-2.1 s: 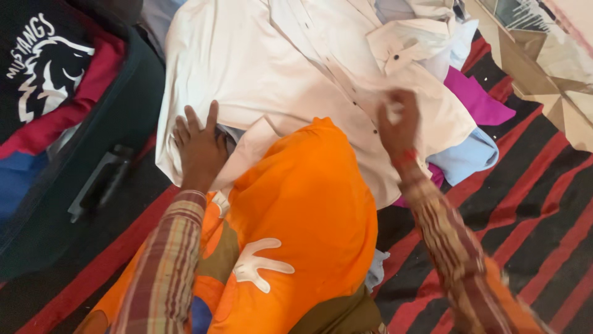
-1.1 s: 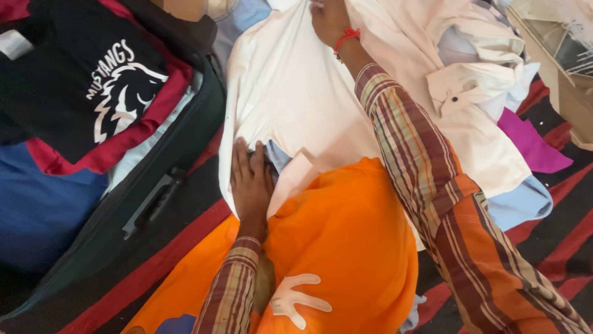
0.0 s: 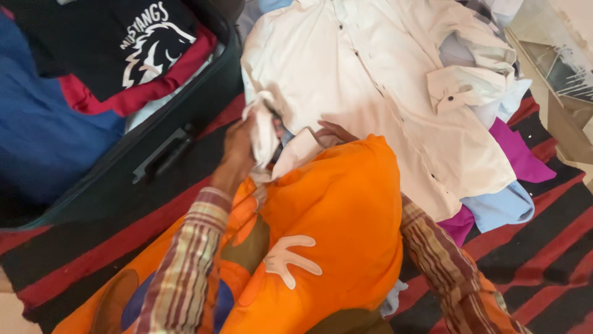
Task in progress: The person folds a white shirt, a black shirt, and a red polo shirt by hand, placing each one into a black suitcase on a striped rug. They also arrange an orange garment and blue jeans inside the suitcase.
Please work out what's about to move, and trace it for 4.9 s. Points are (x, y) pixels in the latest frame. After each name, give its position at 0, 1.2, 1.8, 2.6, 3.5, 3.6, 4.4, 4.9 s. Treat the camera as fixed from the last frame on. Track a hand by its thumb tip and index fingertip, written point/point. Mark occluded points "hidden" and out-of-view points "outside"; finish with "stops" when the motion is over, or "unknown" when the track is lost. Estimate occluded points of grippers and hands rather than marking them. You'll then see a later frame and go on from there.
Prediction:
black Mustangs T-shirt: (109, 37) (109, 37) (125, 42) (142, 78) (179, 131) (180, 130) (154, 136) (140, 113)
white button-up shirt: (366, 83) (319, 69) stops
left hand: (252, 113)/(267, 113) (142, 144)/(142, 141) (124, 171)/(127, 168) (137, 159)/(133, 144) (155, 174)/(149, 160) (157, 175)/(151, 163) (164, 176)/(167, 156) outside/(32, 159)
right hand: (373, 162)/(371, 151) (355, 97)/(356, 88) (179, 108)/(169, 93) (168, 115)/(146, 98) (210, 115)/(223, 100) (213, 121)/(220, 109) (177, 210)/(168, 192) (241, 81)/(238, 92)

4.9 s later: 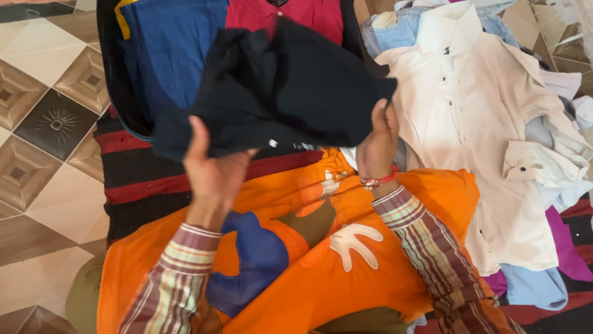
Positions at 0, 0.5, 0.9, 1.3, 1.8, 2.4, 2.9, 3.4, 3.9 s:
black Mustangs T-shirt: (278, 93) (260, 118) (252, 119) (252, 114) (269, 117) (279, 123) (255, 120) (246, 122) (272, 114)
left hand: (190, 117)/(228, 95) (145, 141)/(166, 120) (144, 141)/(168, 120) (148, 141)/(169, 120) (115, 148)/(134, 124) (115, 155)/(134, 127) (116, 160)/(132, 134) (123, 158)/(140, 132) (117, 167)/(135, 140)
right hand: (382, 103)/(373, 110) (346, 143)/(344, 146) (313, 128)/(326, 121) (293, 130)/(300, 122) (440, 97)/(427, 94) (487, 110)/(472, 109) (471, 81)/(470, 85) (334, 88)/(334, 84) (360, 32)/(370, 16)

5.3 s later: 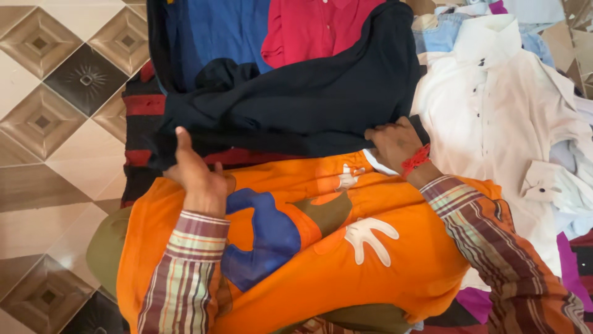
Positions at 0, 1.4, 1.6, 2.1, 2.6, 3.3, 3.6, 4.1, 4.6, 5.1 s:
black Mustangs T-shirt: (301, 102) (303, 113) (305, 118) (319, 96) (317, 91) (293, 124) (292, 125) (261, 174) (288, 143) (290, 108)
left hand: (182, 126)/(175, 137) (215, 143)/(219, 139) (220, 143)/(222, 141) (223, 143)/(225, 140) (214, 131)/(153, 121) (173, 124)/(175, 122) (147, 135)/(174, 150) (86, 185)/(69, 174) (129, 141)/(118, 129) (112, 37)/(90, 26)
right hand: (373, 151)/(370, 138) (287, 116)/(289, 114) (250, 75)/(250, 69) (235, 68)/(233, 58) (231, 45)/(228, 28) (374, 53)/(363, 10) (372, 55)/(377, 41) (443, 170)/(437, 159) (415, 99)/(431, 88) (435, 63)/(448, 56)

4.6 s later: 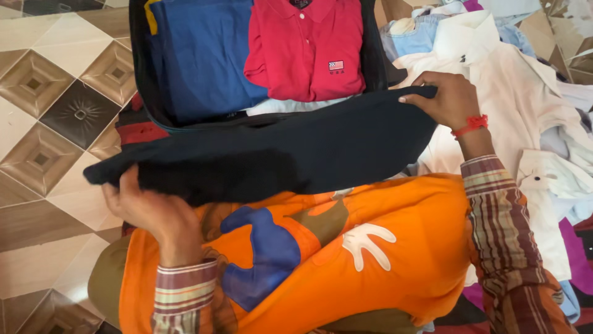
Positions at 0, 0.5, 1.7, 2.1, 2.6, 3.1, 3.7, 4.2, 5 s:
black Mustangs T-shirt: (283, 153) (283, 119) (275, 135) (276, 112) (281, 116) (284, 111) (307, 100) (316, 98) (317, 96)
left hand: (128, 164)/(118, 154) (108, 68)/(86, 59) (155, 97)/(153, 82) (156, 75)/(118, 47) (184, 105)/(146, 113) (175, 118)/(157, 99) (232, 122)/(239, 89) (240, 101)/(240, 90) (245, 147)/(234, 113)
right hand: (402, 101)/(417, 89) (418, 64)/(430, 57) (375, 108)/(376, 98) (398, 63)/(398, 52) (385, 108)/(396, 96) (405, 76)/(409, 84) (294, 161)/(300, 153) (282, 148)/(287, 144) (403, 104)/(399, 102)

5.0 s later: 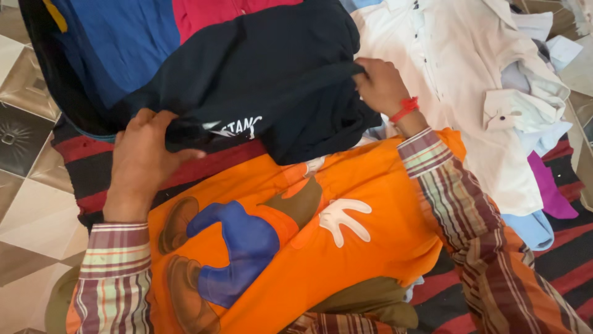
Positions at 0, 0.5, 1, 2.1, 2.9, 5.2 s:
black Mustangs T-shirt: (264, 83) (269, 85) (297, 82) (459, 121) (531, 215) (427, 104)
left hand: (196, 153)/(174, 118) (153, 112)/(148, 100) (222, 156)/(207, 119) (355, 168)/(367, 146) (505, 312)/(544, 288) (344, 50)/(335, 48)
right hand: (357, 75)/(354, 74) (354, 81)/(358, 50) (403, 40)/(410, 43) (587, 137)/(573, 118) outside unknown

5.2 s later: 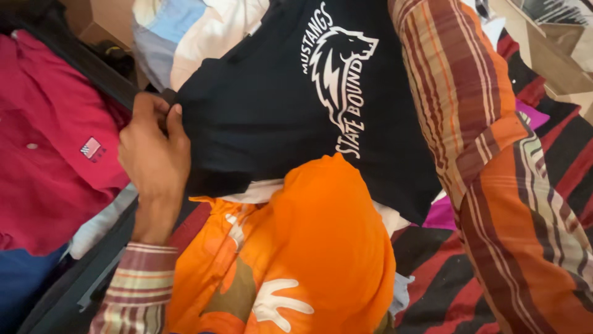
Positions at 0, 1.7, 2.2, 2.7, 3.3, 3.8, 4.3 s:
black Mustangs T-shirt: (310, 102) (302, 93) (309, 97) (341, 62) (332, 68) (321, 92) (322, 105)
left hand: (176, 107)/(164, 111) (190, 94)/(180, 99) (189, 96)/(180, 101) (233, 181)/(212, 181) (205, 169)/(204, 171) (177, 178)/(190, 173) (164, 185)/(150, 178)

